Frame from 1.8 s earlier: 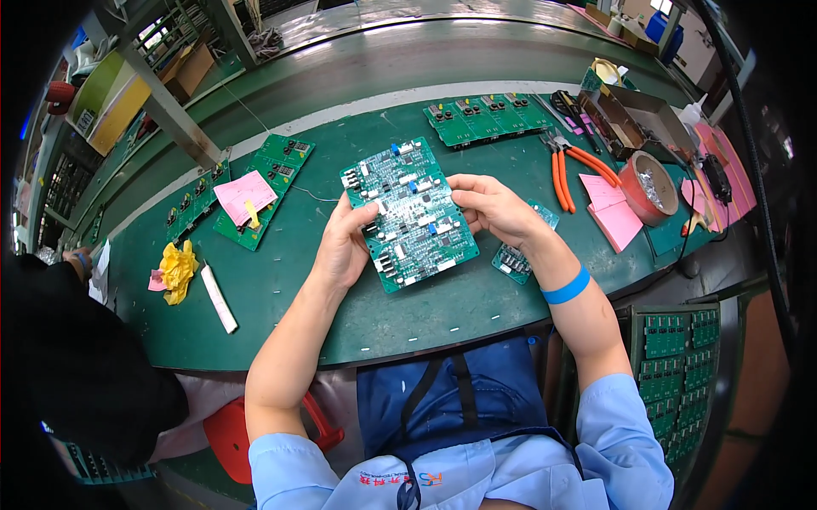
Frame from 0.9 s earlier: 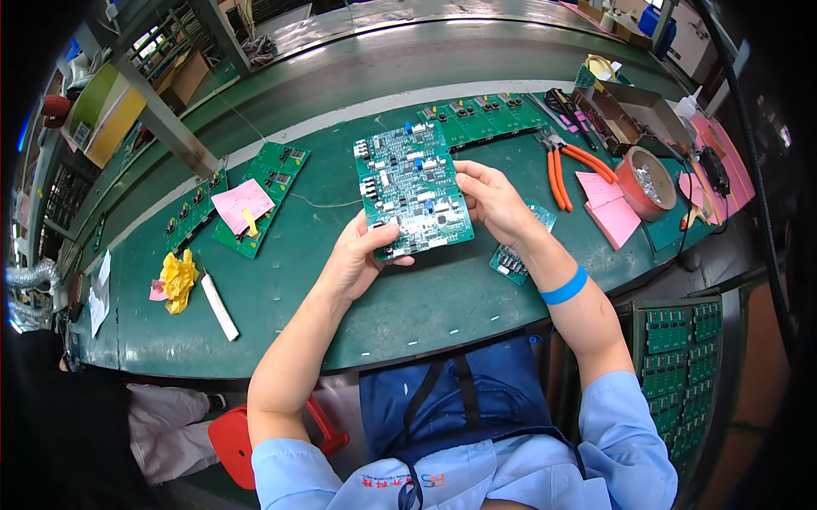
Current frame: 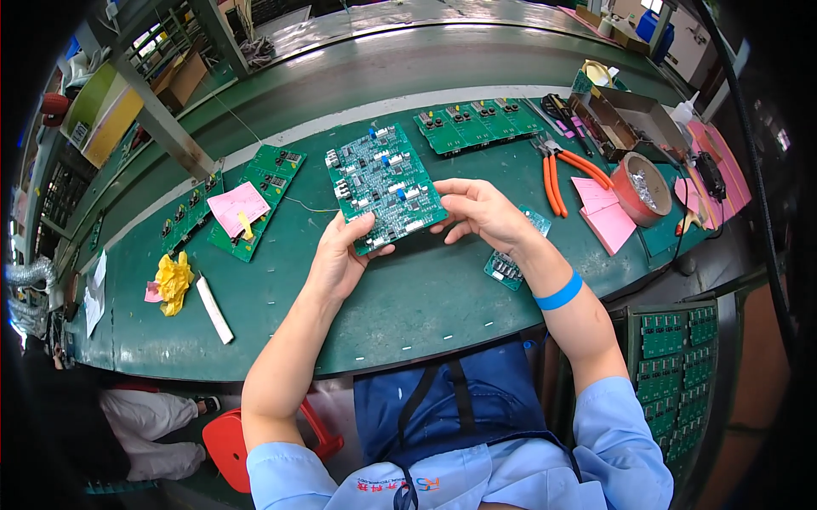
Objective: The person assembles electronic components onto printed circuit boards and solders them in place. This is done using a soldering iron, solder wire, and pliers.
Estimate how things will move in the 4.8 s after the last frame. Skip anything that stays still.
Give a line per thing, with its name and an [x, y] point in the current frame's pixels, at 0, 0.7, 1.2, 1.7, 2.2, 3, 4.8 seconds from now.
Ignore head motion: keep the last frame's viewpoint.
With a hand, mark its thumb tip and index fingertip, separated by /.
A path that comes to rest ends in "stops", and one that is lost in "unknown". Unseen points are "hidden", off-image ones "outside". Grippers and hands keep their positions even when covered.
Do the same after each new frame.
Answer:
left hand: [369, 214]/[373, 197] [372, 214]/[372, 196] [374, 215]/[374, 197] [374, 214]/[376, 198] [380, 216]/[375, 195] [334, 192]/[379, 186] unknown

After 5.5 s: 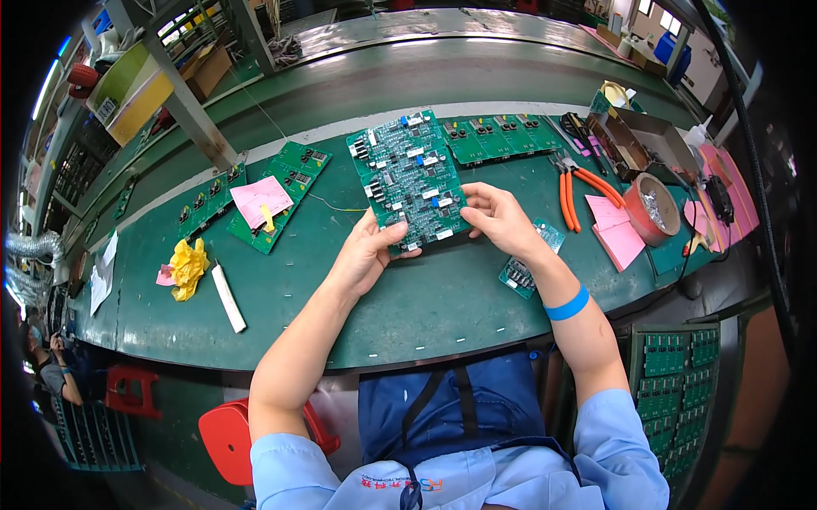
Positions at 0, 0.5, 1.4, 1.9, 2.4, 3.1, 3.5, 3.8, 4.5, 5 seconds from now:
green three-section circuit board panel: [408, 181] [409, 181] [412, 184] [407, 180] [433, 200] stops
left hand: [406, 223]/[406, 199] [410, 225]/[408, 201] [368, 195]/[408, 194] [407, 230]/[411, 207] [370, 217]/[391, 184] [391, 225]/[371, 179] stops
right hand: [463, 210]/[456, 193] [461, 211]/[457, 191] [462, 211]/[456, 194] [465, 204]/[462, 185] [497, 172]/[468, 183] [498, 172]/[474, 174] stops

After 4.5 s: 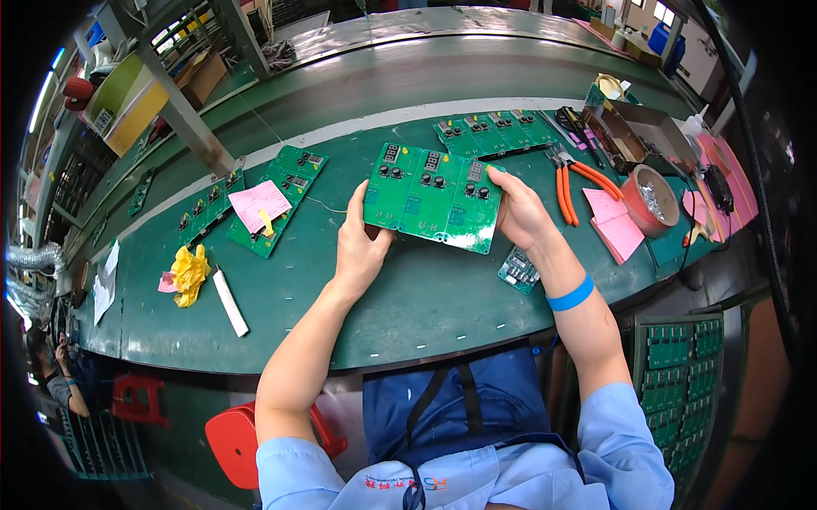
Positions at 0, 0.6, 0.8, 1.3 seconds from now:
green three-section circuit board panel: [433, 196] [431, 196] [444, 176] [693, 240]
left hand: [389, 226]/[367, 182] [389, 225]/[369, 182] [398, 225]/[363, 177] [399, 217]/[401, 212]
right hand: [493, 167]/[472, 170] [495, 162]/[467, 169] [514, 150]/[488, 152] [709, 295]/[709, 271]

